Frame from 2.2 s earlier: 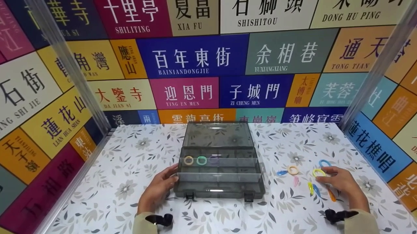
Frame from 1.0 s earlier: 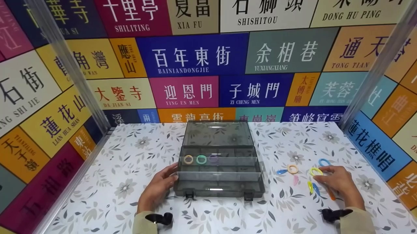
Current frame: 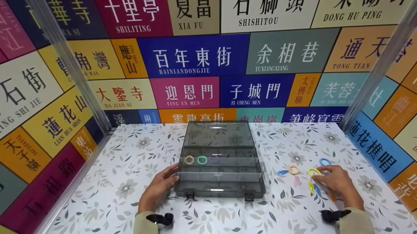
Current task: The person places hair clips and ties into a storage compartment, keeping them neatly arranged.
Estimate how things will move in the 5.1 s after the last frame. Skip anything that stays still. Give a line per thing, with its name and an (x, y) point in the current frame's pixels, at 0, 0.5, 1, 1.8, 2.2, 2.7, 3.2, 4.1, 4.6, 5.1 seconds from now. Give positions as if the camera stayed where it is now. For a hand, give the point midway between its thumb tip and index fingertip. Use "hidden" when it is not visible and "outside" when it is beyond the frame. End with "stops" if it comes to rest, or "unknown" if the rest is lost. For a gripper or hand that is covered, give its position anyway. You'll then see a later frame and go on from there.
yellow hair tie: (314, 172) (314, 173) (310, 172) (306, 177) (304, 176) (294, 168) (270, 159) (240, 147) (227, 149) (225, 155)
right hand: (318, 170) (320, 170) (314, 171) (312, 172) (311, 170) (300, 161) (277, 154) (245, 142) (232, 143) (230, 148)

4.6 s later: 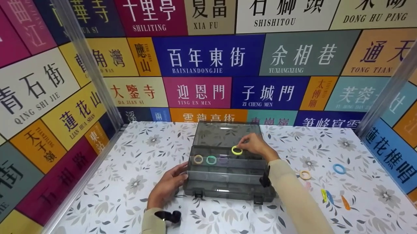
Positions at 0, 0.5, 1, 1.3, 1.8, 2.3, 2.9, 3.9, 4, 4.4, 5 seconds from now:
yellow hair tie: (237, 150) (235, 156) (235, 161) (235, 158) stops
right hand: (242, 145) (240, 150) (238, 152) (238, 151) (241, 148) (259, 146) (292, 153) (311, 167) (312, 168) stops

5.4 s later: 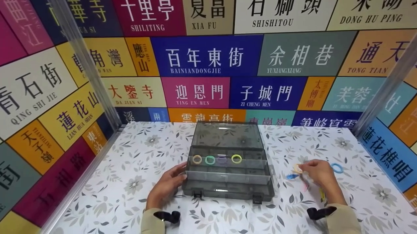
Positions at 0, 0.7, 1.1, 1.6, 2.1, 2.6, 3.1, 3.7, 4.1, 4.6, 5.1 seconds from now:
peach hair tie: (297, 168) (268, 154) (252, 150) (245, 152) (243, 152) (245, 158) stops
right hand: (304, 163) (274, 148) (257, 144) (250, 146) (249, 146) (250, 152) (250, 151) (255, 146) (268, 144) (298, 146) (336, 151)

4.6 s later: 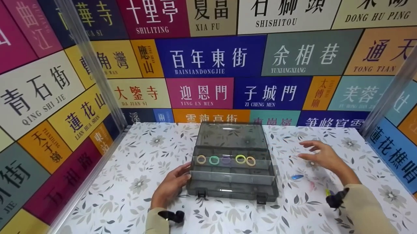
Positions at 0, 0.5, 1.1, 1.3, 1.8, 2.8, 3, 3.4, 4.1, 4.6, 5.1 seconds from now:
blue hair tie: (342, 169) (342, 169) (343, 168) (343, 168) (341, 168) (326, 153) (319, 149) (299, 147) (270, 150) (261, 153) (259, 155)
right hand: (303, 146) (342, 151) (348, 162) (346, 164) (346, 166) (329, 152) (321, 147) (303, 145) (276, 149) (266, 152) (265, 154)

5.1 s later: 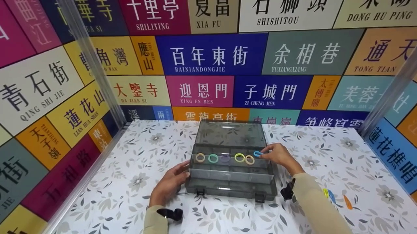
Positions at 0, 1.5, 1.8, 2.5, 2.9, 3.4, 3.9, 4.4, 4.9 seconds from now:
blue hair clip: (295, 176) (295, 176) (295, 176) (295, 176) (295, 176) (296, 176) (295, 176) (294, 175) (291, 166)
right hand: (264, 152) (267, 150) (273, 151) (294, 163) (297, 170) (299, 173) (299, 175) (298, 174) (295, 164)

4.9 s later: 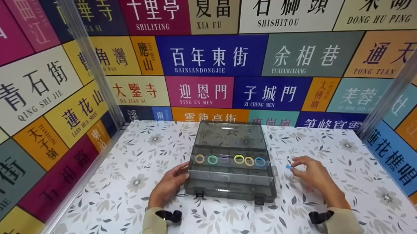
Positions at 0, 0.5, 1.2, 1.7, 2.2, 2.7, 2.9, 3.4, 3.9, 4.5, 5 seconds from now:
blue hair clip: (291, 168) (277, 164) (245, 162) (228, 162) (215, 160) (206, 159) (203, 159) (198, 160) (197, 164) (196, 167) hidden
right hand: (295, 165) (283, 162) (249, 160) (233, 159) (220, 158) (212, 157) (208, 157) (203, 158) (204, 162) (202, 165) (201, 164)

